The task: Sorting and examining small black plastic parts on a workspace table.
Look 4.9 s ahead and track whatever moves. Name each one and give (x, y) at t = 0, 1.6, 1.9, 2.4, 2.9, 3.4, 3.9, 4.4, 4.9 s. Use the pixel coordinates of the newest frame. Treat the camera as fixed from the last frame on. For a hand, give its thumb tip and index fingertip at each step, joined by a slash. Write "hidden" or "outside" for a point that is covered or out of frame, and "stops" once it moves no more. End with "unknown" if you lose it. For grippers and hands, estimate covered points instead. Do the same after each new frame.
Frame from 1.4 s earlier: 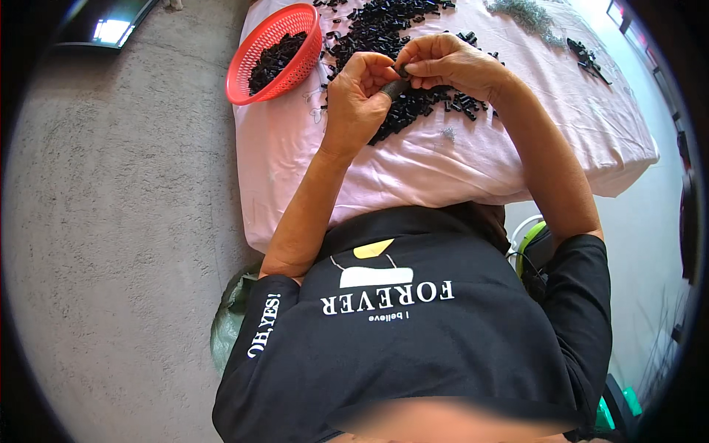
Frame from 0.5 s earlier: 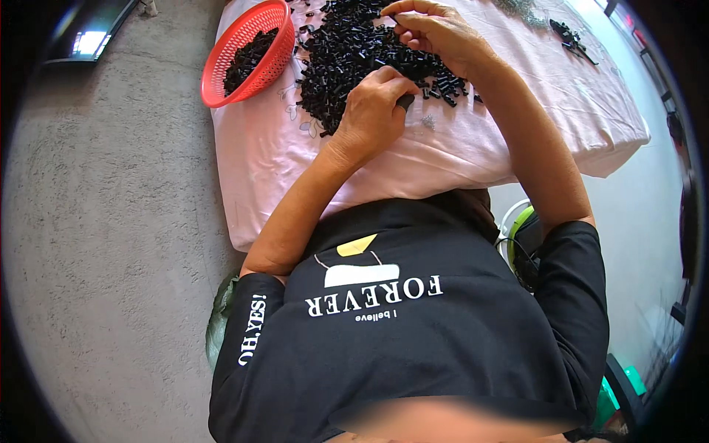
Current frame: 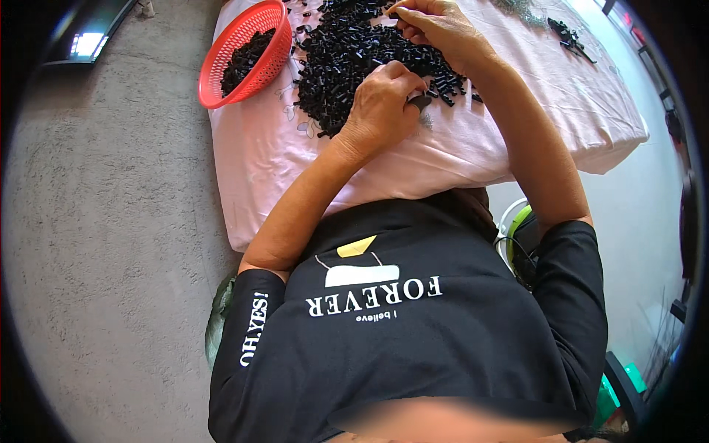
small black plastic part: (389, 13) (371, 66) (375, 70) (376, 38) (375, 38) (368, 62) (368, 69) stops
left hand: (406, 99)/(420, 86) (352, 86)/(356, 71) (357, 87)/(361, 75) (376, 86)/(392, 72) (384, 109)/(400, 94) (347, 90)/(358, 68) (351, 84)/(360, 73) (352, 83)/(359, 80) (346, 90)/(356, 84)
right hand: (397, 9)/(390, 16) (380, 58)/(368, 59) (380, 64)/(367, 64) (386, 37)/(373, 35) (385, 32)/(374, 31) (380, 56)/(369, 53) (376, 65)/(365, 62) stops

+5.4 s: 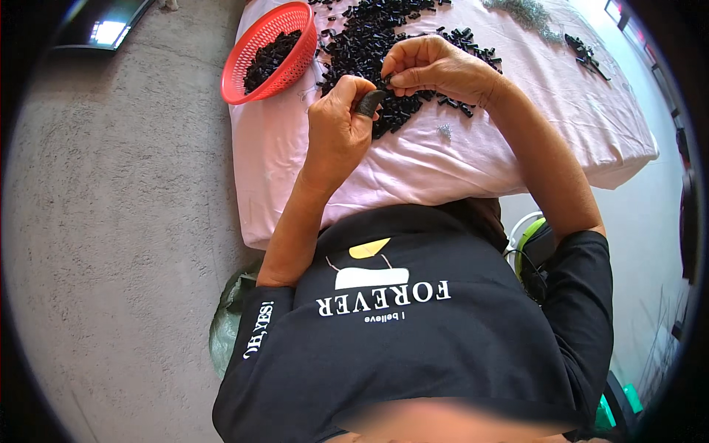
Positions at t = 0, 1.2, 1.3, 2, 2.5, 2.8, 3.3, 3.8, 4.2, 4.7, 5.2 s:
small black plastic part: (385, 82) (382, 87) (383, 86) (382, 91) (376, 87) (378, 87) (374, 95) (380, 94) (381, 95) (382, 97) (387, 103)
left hand: (365, 100)/(372, 92) (363, 111)/(367, 97) (362, 111)/(368, 97) (364, 111)/(369, 101) (362, 107)/(363, 99) (362, 108)/(364, 101) (362, 117)/(362, 105) (377, 114)/(367, 98) (380, 112)/(373, 101) (381, 113)/(369, 96) (374, 126)/(386, 89)

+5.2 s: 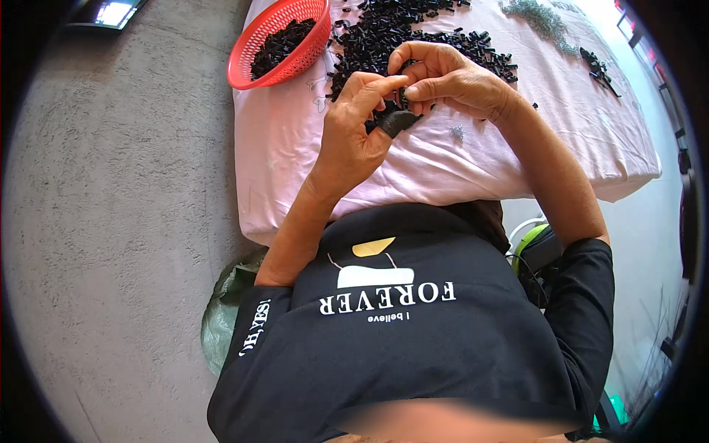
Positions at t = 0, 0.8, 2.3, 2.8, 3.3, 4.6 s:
small black plastic part: (403, 97) (402, 97) (390, 89) hidden hidden hidden
left hand: (388, 120)/(404, 84) (390, 117)/(404, 86) (376, 101)/(387, 77) (274, 37)/(269, 16) (419, 91)/(438, 82) (432, 69)/(447, 60)
right hand: (406, 92)/(393, 74) (405, 91)/(398, 86) (401, 80)/(388, 78) (426, 33)/(412, 33) (436, 24)/(431, 29) (453, 10)/(442, 11)

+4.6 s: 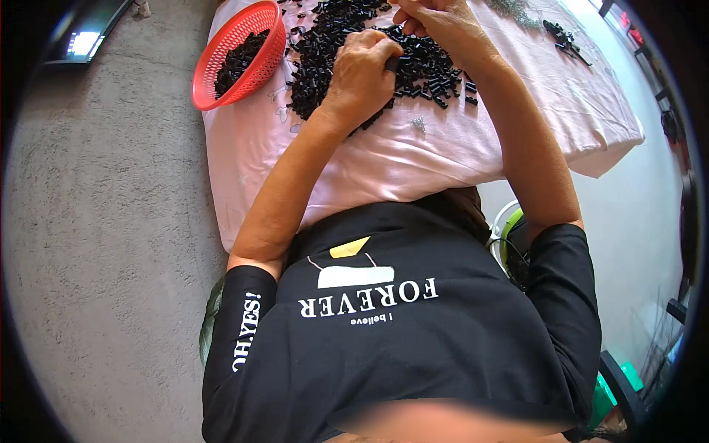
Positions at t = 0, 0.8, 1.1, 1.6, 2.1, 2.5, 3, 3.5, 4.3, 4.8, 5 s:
left hand: (387, 64)/(401, 52) (392, 60)/(392, 53) (376, 58)/(377, 50) (351, 68)/(359, 55) (351, 61)/(364, 44) (357, 53)/(368, 41) (369, 53)/(379, 43) (398, 62)/(414, 53) (368, 60)/(378, 52) (373, 77)/(392, 65) (370, 73)/(384, 61)
right hand: (400, 1)/(389, 3) outside/(410, 1) (439, 12)/(425, 5) (417, 27)/(402, 23) (411, 23)/(394, 21) (423, 28)/(400, 7) (421, 27)/(399, 2) (408, 11)/outside (410, 28)/(403, 25) (406, 24)/(398, 16) (400, 25)/(393, 23)

